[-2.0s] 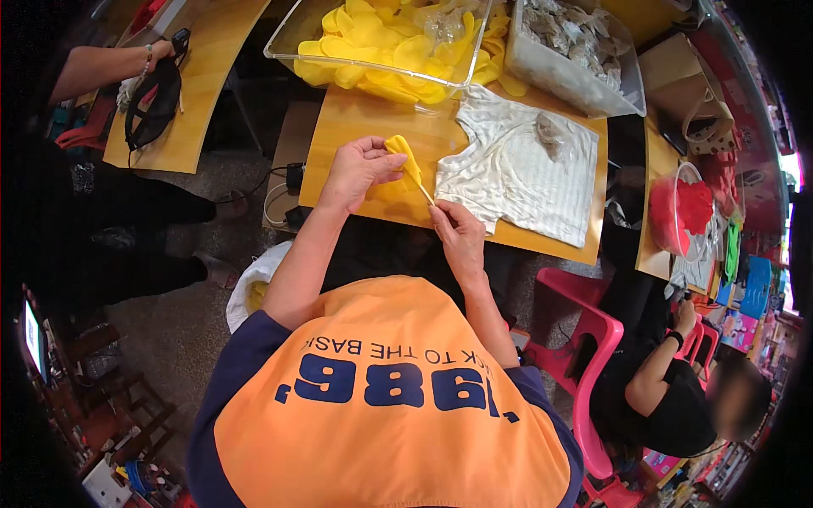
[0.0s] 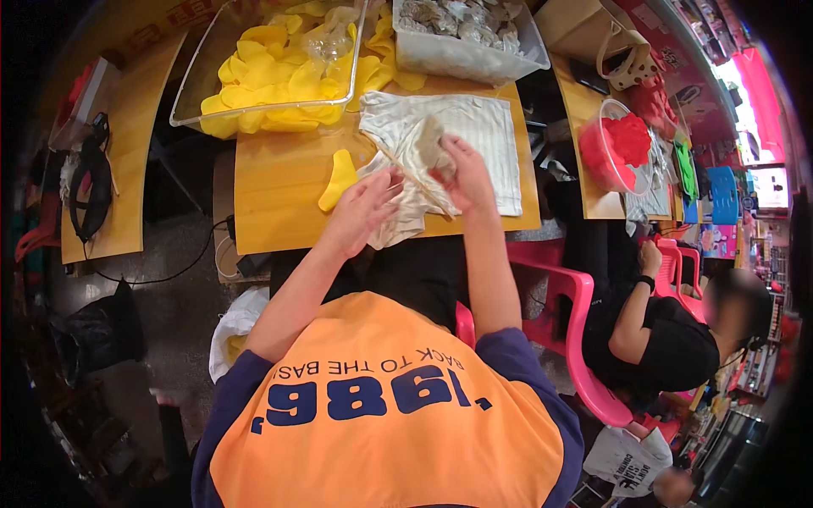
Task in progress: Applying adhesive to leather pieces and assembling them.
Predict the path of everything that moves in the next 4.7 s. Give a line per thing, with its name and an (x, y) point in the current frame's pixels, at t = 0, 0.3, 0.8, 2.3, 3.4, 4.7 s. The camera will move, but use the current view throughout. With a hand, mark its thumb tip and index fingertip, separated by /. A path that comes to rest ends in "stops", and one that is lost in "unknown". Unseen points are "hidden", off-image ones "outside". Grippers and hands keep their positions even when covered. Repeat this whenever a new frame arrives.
thin gray-brown fabric piece: (434, 147) (391, 192) (392, 207) (386, 206) (369, 192) (369, 193)
left hand: (383, 180)/(393, 173) (377, 176)/(388, 174) (397, 194)/(395, 183) (387, 201)/(391, 203) (363, 166)/(368, 175) (352, 162)/(360, 167)
right hand: (446, 139)/(439, 137) (413, 178)/(417, 172) (396, 194)/(395, 186) (398, 191)/(399, 181) (389, 194)/(390, 191) (377, 222)/(379, 216)

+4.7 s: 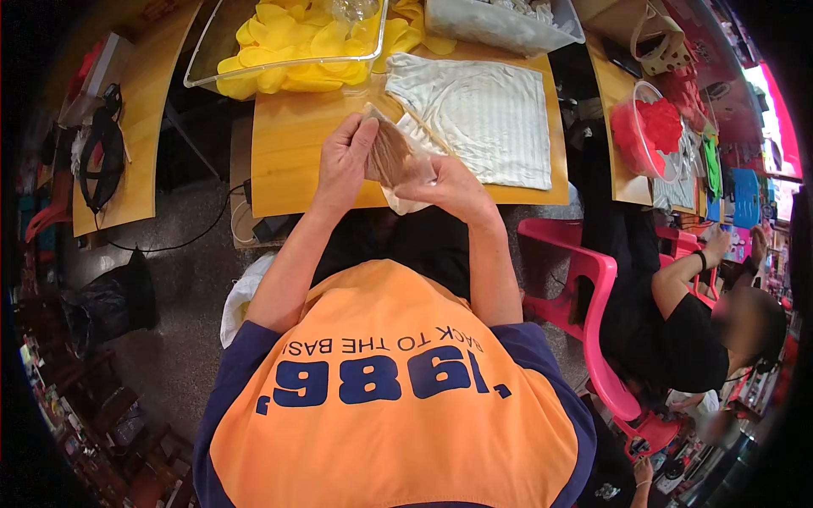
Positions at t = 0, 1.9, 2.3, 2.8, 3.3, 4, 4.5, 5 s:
yellow leather piece: (357, 132) (357, 132) (357, 132) (362, 136) (362, 141) (359, 158) (358, 159) (349, 150)
thin gray-brown fabric piece: (393, 154) (391, 167) (426, 184) (403, 182) (399, 177) (399, 185) (398, 179) (385, 185)
left hand: (375, 121)/(383, 127) (384, 152)/(380, 140) (360, 139)/(349, 132) (366, 136)/(354, 138) (378, 148)/(383, 146) (374, 156)/(380, 150) (380, 166)/(381, 156) (371, 154)/(371, 147)
right hand: (400, 185)/(402, 180) (410, 156)/(402, 150) (424, 164)/(420, 153) (404, 166)/(398, 157) (398, 159)/(399, 148) (387, 169)/(391, 159) (387, 165)/(393, 156) (383, 171)/(380, 162)

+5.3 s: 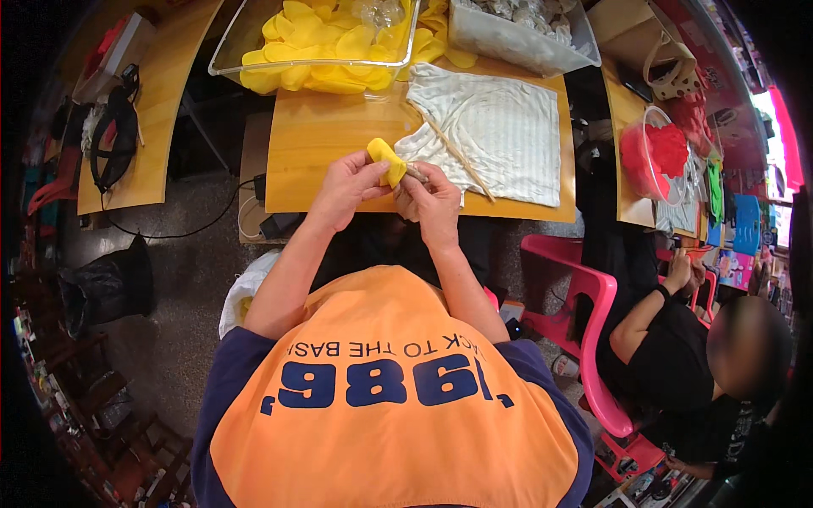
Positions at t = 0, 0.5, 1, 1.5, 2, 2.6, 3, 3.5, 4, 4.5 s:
yellow leather piece: (387, 161) (387, 165) (380, 160) (395, 146) (387, 157) (377, 153) (386, 160) (397, 168) (387, 163) (378, 158)
thin gray-brown fabric piece: (409, 189) (412, 192) (406, 193) (407, 185) (410, 187) (398, 191) (409, 188) (414, 193) (397, 182) (417, 154)
left hand: (389, 167)/(391, 158) (396, 173)/(398, 167) (400, 175)/(403, 176) (387, 166)/(386, 158) (382, 158)/(380, 144) (383, 157)/(380, 149) (397, 171)/(395, 160) (406, 187)/(404, 166) (385, 160)/(393, 157) (399, 162)/(388, 149)
right hand: (404, 178)/(405, 168) (407, 177)/(414, 170) (400, 174)/(406, 168) (401, 166)/(411, 163) (402, 169)/(408, 163) (396, 174)/(393, 165) (403, 175)/(405, 164) (416, 164)/(421, 151) (401, 191)/(391, 156) (410, 165)/(407, 156)

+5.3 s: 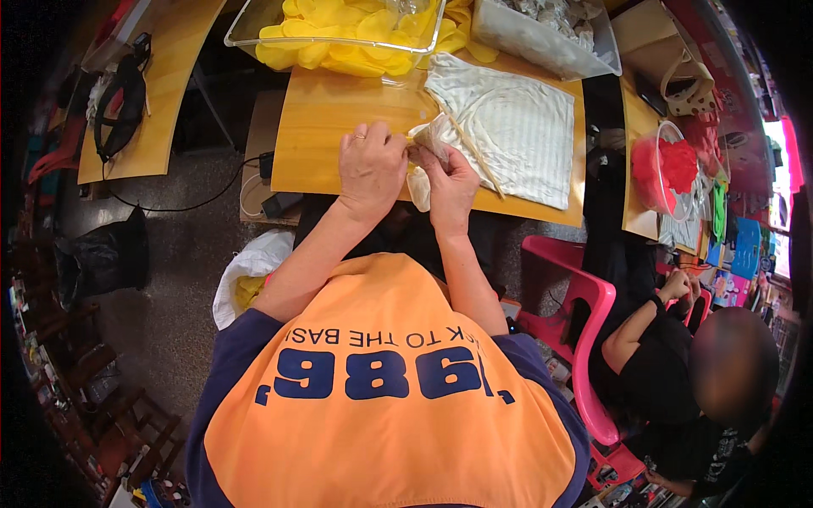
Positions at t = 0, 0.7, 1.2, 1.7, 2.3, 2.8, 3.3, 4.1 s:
yellow leather piece: (409, 142) (402, 120) (405, 125) (407, 135) (410, 144) (413, 141) (410, 144) (397, 146)
thin gray-brown fabric piece: (429, 145) (426, 148) (425, 147) (429, 152) (423, 165) (426, 171) (424, 171) (419, 163)
left hand: (399, 155)/(399, 142) (408, 136)/(403, 135) (406, 139)/(405, 135) (409, 149)/(410, 145) (407, 151)/(411, 153) (413, 160)/(414, 150) (410, 160)/(409, 153) (400, 148)/(396, 133)

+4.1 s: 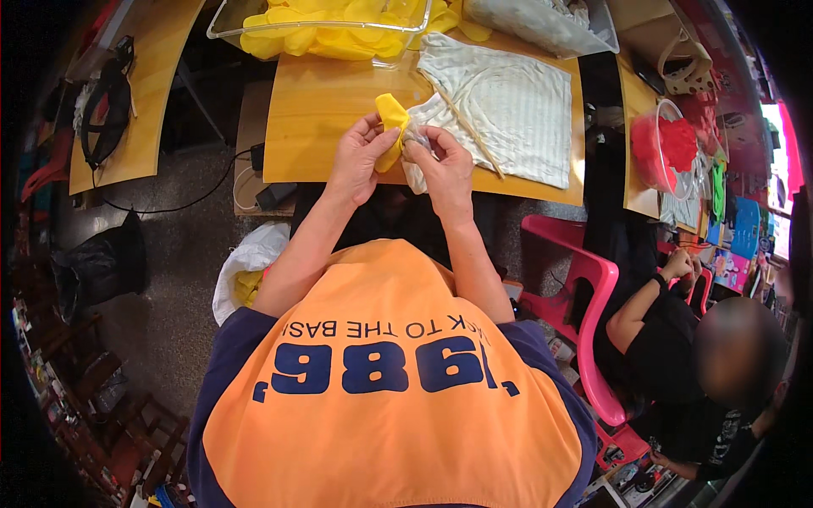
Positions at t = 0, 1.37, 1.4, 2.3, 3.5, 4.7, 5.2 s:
yellow leather piece: (391, 128) (394, 137) (396, 138) (391, 145) (383, 131) (380, 136) (376, 137)
thin gray-brown fabric piece: (415, 145) (419, 149) (419, 149) (416, 146) (402, 140) (395, 149) (392, 144)
left hand: (395, 130)/(390, 115) (399, 141)/(398, 136) (398, 140)/(397, 134) (386, 126)/(394, 119) (375, 127)/(387, 119) (386, 151)/(390, 140) (375, 130)/(382, 131)
right hand: (410, 146)/(414, 135) (412, 143)/(423, 135) (412, 142)/(422, 135) (403, 140)/(413, 129) (396, 142)/(391, 132) (394, 150)/(392, 143) (396, 145)/(397, 133)

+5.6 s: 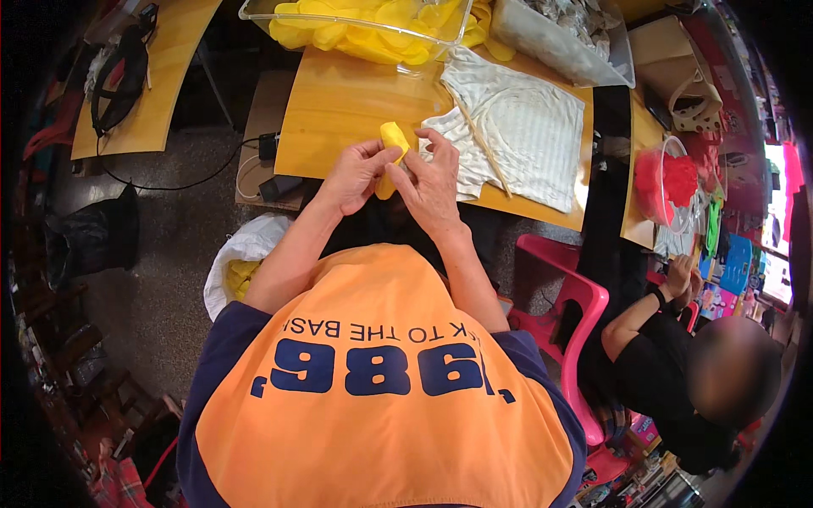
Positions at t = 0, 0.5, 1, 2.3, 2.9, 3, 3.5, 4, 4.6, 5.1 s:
yellow leather piece: (393, 154) (401, 159) (385, 146) (382, 151) (382, 154) (385, 155) (395, 142) (390, 145) (382, 138) (383, 97)
thin gray-brown fabric piece: (413, 158) (418, 166) (402, 159) (400, 161) (406, 164) (410, 165) (417, 160) (415, 156) (394, 154) (396, 136)
left hand: (393, 145)/(399, 146) (403, 150)/(405, 154) (390, 140)/(396, 139) (380, 144)/(390, 146) (385, 155)/(392, 149) (391, 159)/(397, 153) (397, 162)/(393, 162) (397, 168)/(392, 164) (375, 139)/(390, 141) (330, 142)/(356, 147)
right hand: (393, 167)/(401, 150) (410, 175)/(421, 156) (396, 174)/(406, 152) (386, 169)/(397, 145) (400, 164)/(403, 156) (401, 165)/(407, 157) (407, 159)/(418, 149) (406, 154)/(418, 143) (386, 165)/(398, 143) (398, 123)/(399, 104)

